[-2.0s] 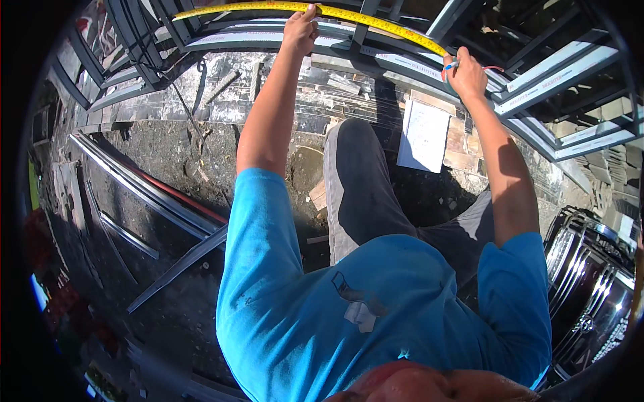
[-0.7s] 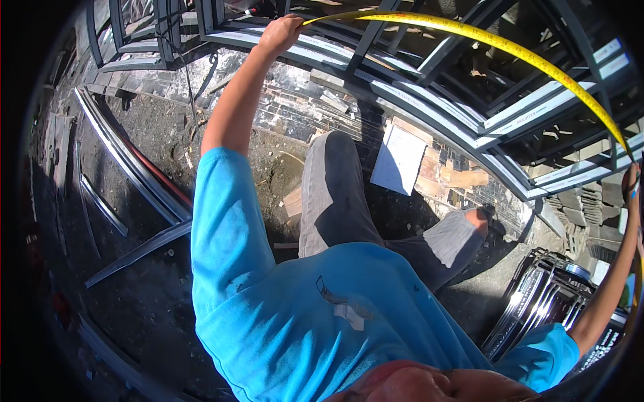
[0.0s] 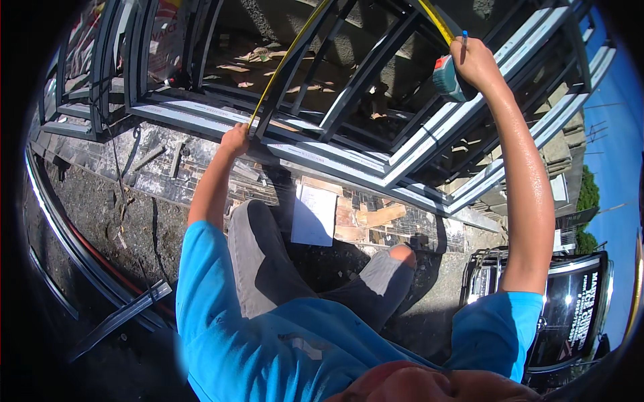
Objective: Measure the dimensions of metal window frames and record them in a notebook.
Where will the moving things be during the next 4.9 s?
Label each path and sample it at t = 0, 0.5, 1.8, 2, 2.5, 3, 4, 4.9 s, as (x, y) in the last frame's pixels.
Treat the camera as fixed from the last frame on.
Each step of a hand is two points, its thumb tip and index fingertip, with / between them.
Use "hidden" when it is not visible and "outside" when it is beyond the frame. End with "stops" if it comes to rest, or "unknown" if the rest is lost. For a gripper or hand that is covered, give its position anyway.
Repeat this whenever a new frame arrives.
green tape measure with yellow blade: (451, 78) (440, 66) (462, 286) (437, 325) hidden hidden hidden hidden
white lined notebook: (314, 215) (314, 215) (314, 215) (314, 215) (311, 215) (380, 255) hidden (379, 258)
blue ballpoint pen: (465, 40) (433, 24) (485, 269) (449, 312) (434, 305) (417, 297) (399, 299) (398, 300)
left hand: (245, 135)/(246, 129) (239, 137)/(240, 132) (256, 109)/(248, 101) (307, 190)/(292, 181) (309, 221)/(300, 214) (366, 261)/(369, 257) unknown
right hand: (454, 43)/(454, 46) (439, 26)/(442, 29) (458, 273)/(453, 263) (441, 298)/(433, 293) (372, 287)/(374, 289) (411, 278)/(410, 280) (386, 280)/(391, 290) (386, 282)/(390, 291)

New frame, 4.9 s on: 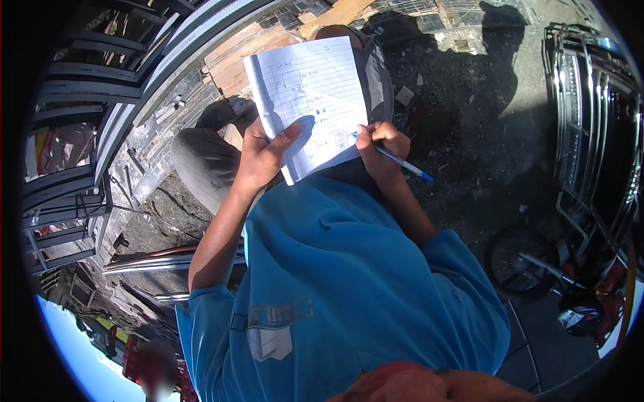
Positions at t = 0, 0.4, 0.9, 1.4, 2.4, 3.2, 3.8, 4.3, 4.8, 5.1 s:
white lined notebook: (307, 109) (306, 108) (305, 108) (305, 107) (248, 55) (311, 83) (309, 84) (308, 81) (263, 12) outside
blue ballpoint pen: (393, 157) (400, 156) (397, 156) (395, 156) hidden (400, 138) (399, 136) (433, 123) (469, 139) (513, 164)
right hand: (360, 130)/(375, 143) (364, 129)/(380, 142) (362, 129)/(377, 142) (361, 129)/(376, 141) (400, 112)/(407, 108) (368, 109)/(385, 126) (365, 110)/(386, 127) (422, 95)/(417, 107) (394, 121)/(405, 116) (407, 121)/(421, 121)

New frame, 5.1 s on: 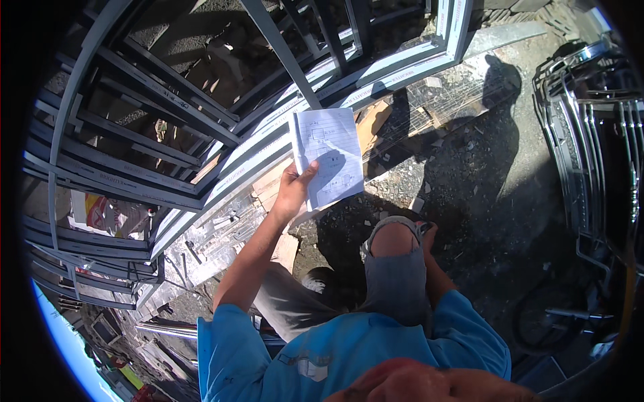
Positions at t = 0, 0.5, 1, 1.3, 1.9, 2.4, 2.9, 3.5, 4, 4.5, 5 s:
green tape measure with yellow blade: (423, 229) (445, 353) hidden hidden hidden hidden outside hidden hidden hidden hidden
white lined notebook: (328, 158) (425, 289) hidden hidden hidden hidden outside hidden hidden hidden hidden
blue ballpoint pen: (444, 286) (469, 371) hidden hidden hidden hidden hidden hidden hidden hidden hidden
large dark aluminum window frame: (131, 131) (131, 131) (131, 131) (131, 131) (134, 77) (106, 108) (77, 157) hidden hidden hidden hidden
left hand: (316, 167)/(322, 165) (385, 308)/(397, 313) unknown
right hand: (419, 226)/(431, 222) (426, 375)/(497, 293) unknown

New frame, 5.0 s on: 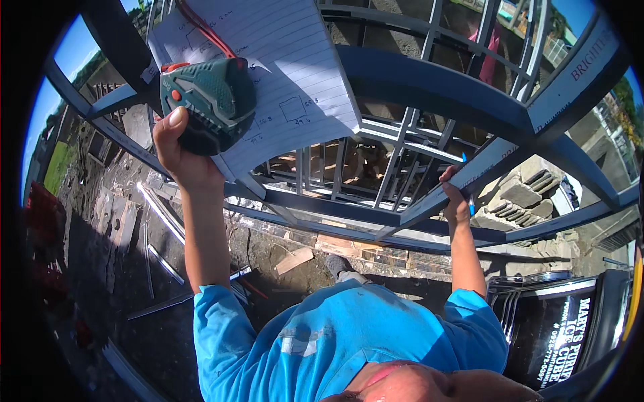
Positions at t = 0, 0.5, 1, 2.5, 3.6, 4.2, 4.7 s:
white lined notebook: (260, 80) outside hidden hidden hidden hidden hidden
blue ballpoint pen: (469, 186) (498, 230) (411, 303) hidden hidden hidden hidden
large dark aluminum window frame: (413, 82) (256, 400) outside hidden hidden hidden hidden
right hand: (445, 187)/(454, 170) (472, 229)/(472, 203) (385, 324)/(364, 287) unknown

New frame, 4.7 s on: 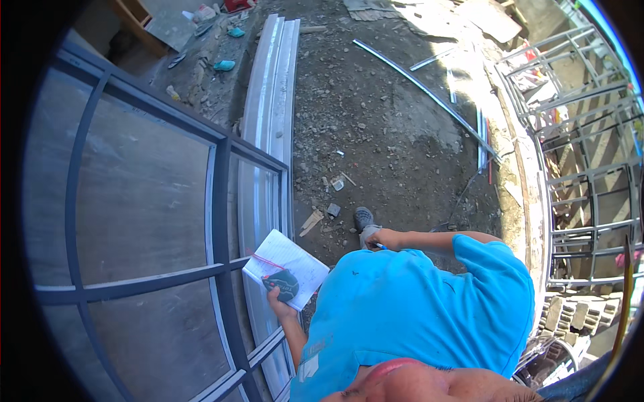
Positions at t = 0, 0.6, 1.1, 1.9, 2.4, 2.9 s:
green tape measure with yellow blade: (282, 285) (333, 169) (328, 137) (345, 101) (413, 86) (495, 122)
white lined notebook: (286, 269) (344, 164) (340, 127) (356, 106) (427, 97) (503, 131)
blue ballpoint pen: (277, 247) (462, 158) (443, 34) (401, 4) (470, 205) (478, 257)
left hand: (276, 289)/(279, 275) (330, 167)/(338, 163) (326, 136)/(336, 137) (344, 99)/(353, 109) (410, 75)/(421, 85) (495, 112)/(501, 127)
right hand: (375, 254)/(373, 249) (476, 189)/(453, 187) (424, 33)/(420, 26) outside (467, 194)/(467, 196) (477, 248)/(476, 249)

